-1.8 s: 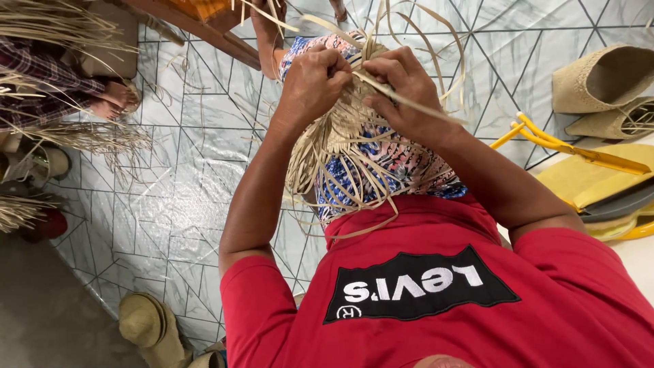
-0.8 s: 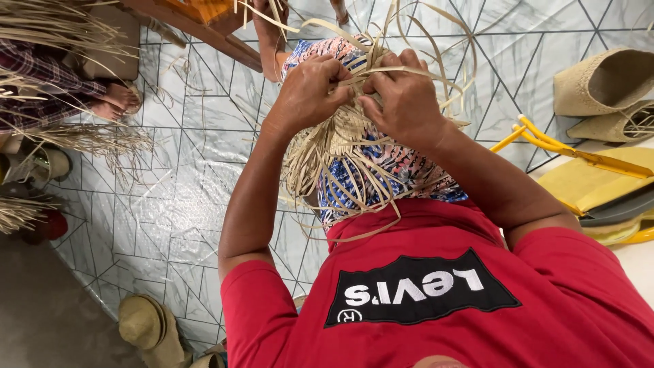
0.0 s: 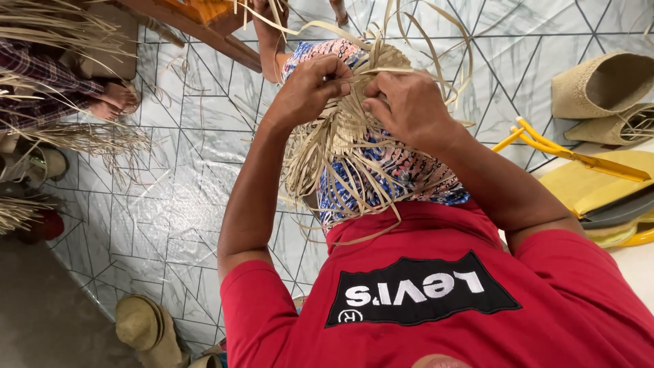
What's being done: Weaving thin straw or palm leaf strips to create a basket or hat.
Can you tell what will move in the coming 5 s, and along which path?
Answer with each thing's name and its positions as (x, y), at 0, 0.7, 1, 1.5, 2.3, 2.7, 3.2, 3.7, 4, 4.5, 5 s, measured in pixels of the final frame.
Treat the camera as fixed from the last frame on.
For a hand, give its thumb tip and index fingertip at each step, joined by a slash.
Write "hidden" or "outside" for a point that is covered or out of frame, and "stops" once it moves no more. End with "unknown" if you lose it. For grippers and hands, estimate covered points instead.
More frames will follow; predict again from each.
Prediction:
partly woven straw piece with loose strips: (349, 114) (350, 116) (351, 117) (347, 115) (355, 109) (360, 108) (362, 108) (365, 107) (363, 111) stops
left hand: (348, 89)/(344, 87) (352, 79)/(347, 83) (354, 83)/(350, 86) (351, 76)/(352, 80) (357, 75)/(357, 78) (364, 76)/(355, 79) (362, 80)/(359, 87) (361, 83)/(357, 87) (359, 87)/(355, 90) (357, 89)/(355, 89) (359, 95)/(354, 93)
right hand: (366, 101)/(375, 93) (369, 95)/(360, 89) (361, 59)/(358, 59) (358, 105)/(357, 101) (365, 91)/(377, 97) (364, 62)/(365, 70) (428, 22)/(410, 18) (387, 59)/(380, 62) (371, 81)/(368, 79) (369, 83)/(372, 81) (369, 92)/(371, 83)

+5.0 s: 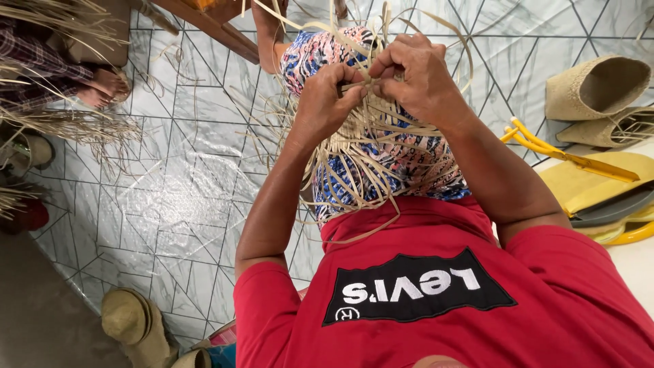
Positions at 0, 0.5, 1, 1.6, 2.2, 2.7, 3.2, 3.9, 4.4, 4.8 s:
partly woven straw piece with loose strips: (366, 110) (366, 112) (365, 109) (370, 108) (369, 109) (374, 107) (380, 100) (350, 112) stops
left hand: (363, 92)/(357, 91) (359, 91)/(354, 92) (365, 88)/(362, 86) (367, 93)/(365, 86) (366, 77)/(357, 82) (368, 76)/(359, 82) (374, 81)/(357, 74) (339, 93)/(329, 89) (327, 87)/(324, 89) (307, 77)/(300, 66)
right hand: (373, 90)/(376, 81) (364, 88)/(374, 82) (364, 58)/(365, 66) (380, 76)/(375, 68) (367, 107)/(379, 103) unknown

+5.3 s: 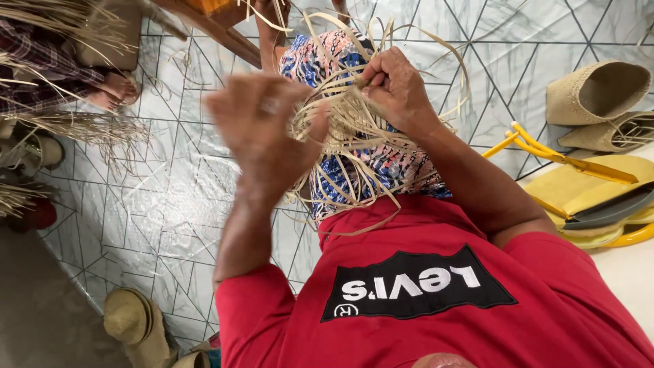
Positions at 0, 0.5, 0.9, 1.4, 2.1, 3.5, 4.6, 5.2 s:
partly woven straw piece with loose strips: (347, 110) (339, 115) (344, 115) (362, 113) (348, 111) (363, 108) stops
left hand: (305, 88)/(295, 73) (175, 61)/(123, 57) (178, 122)/(160, 104) (361, 82)/(358, 80) (324, 58)/(357, 63) (359, 91)/(346, 91) (360, 94)/(359, 88) (356, 91)/(352, 95)
right hand: (365, 91)/(366, 83) (361, 93)/(369, 90) (363, 85)/(372, 82) (367, 87)/(376, 80) (363, 88)/(369, 64) (390, 82)/(396, 67) (374, 74)/(375, 74) (367, 62)/(367, 63)

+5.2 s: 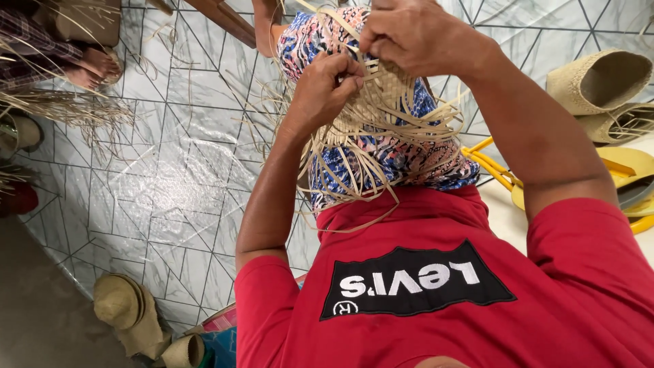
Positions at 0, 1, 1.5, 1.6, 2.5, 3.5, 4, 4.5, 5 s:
partly woven straw piece with loose strips: (368, 99) (366, 99) (358, 99) (359, 100) (360, 95) (352, 100) (346, 99) stops
left hand: (359, 78)/(355, 83) (361, 72)/(355, 78) (359, 69)/(356, 75) (359, 74)/(355, 77) (348, 63)/(345, 68) (343, 69)/(346, 70) (351, 61)/(346, 62) (348, 75)/(346, 69) (343, 74)/(346, 70)
right hand: (374, 47)/(373, 48) (373, 58)/(377, 59) (371, 77)/(379, 75) (380, 68)/(385, 67) (388, 87)/(387, 85) (383, 75)/(391, 68) (377, 71)/(383, 67) (373, 77)/(375, 78) (361, 88)/(377, 89)

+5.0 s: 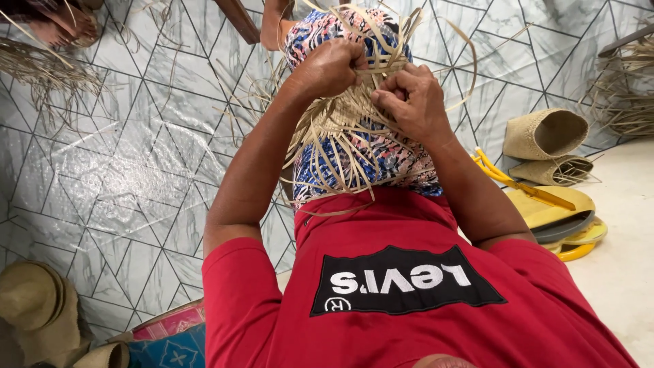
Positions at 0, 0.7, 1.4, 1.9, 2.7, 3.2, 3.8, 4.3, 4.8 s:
partly woven straw piece with loose strips: (354, 103) (352, 105) (352, 106) (360, 106) stops
left hand: (355, 80)/(359, 77) (365, 83)/(366, 77) (361, 80)/(371, 72) (369, 74)/(366, 81) (372, 79)/(374, 82) (365, 80)/(365, 85) (369, 82)/(368, 82) (374, 82)/(365, 83) (362, 79)/(366, 81)
right hand: (374, 94)/(388, 99) (369, 92)/(387, 99) (375, 97)/(383, 96) (388, 81)/(390, 72) (389, 72)/(390, 69) (379, 63)/(387, 59) (383, 54)/(386, 52) (386, 77)/(386, 69) (391, 73)/(389, 71)

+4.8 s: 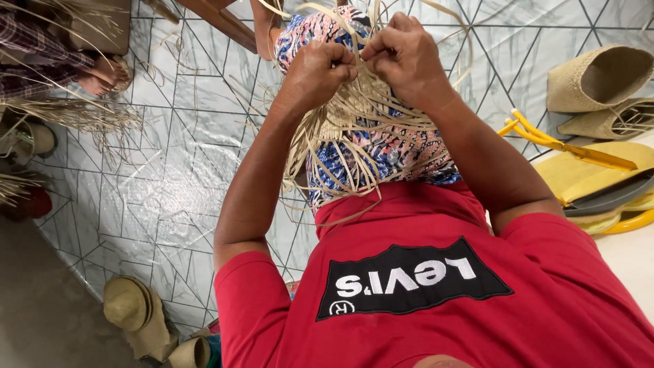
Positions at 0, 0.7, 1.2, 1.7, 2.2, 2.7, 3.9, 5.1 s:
left hand: (348, 73)/(353, 73) (352, 79)/(352, 74) (339, 67)/(340, 76) (346, 75)/(341, 77) (349, 78)/(342, 79) (351, 78)/(349, 74) (350, 74)/(350, 76) (361, 73)/(357, 78)
right hand: (374, 61)/(370, 60) (358, 56)/(365, 50) (371, 62)/(367, 38) (369, 61)/(365, 55) (368, 64)/(363, 55) (366, 64)/(358, 55) (363, 89)/(367, 94) (374, 91)/(383, 89)

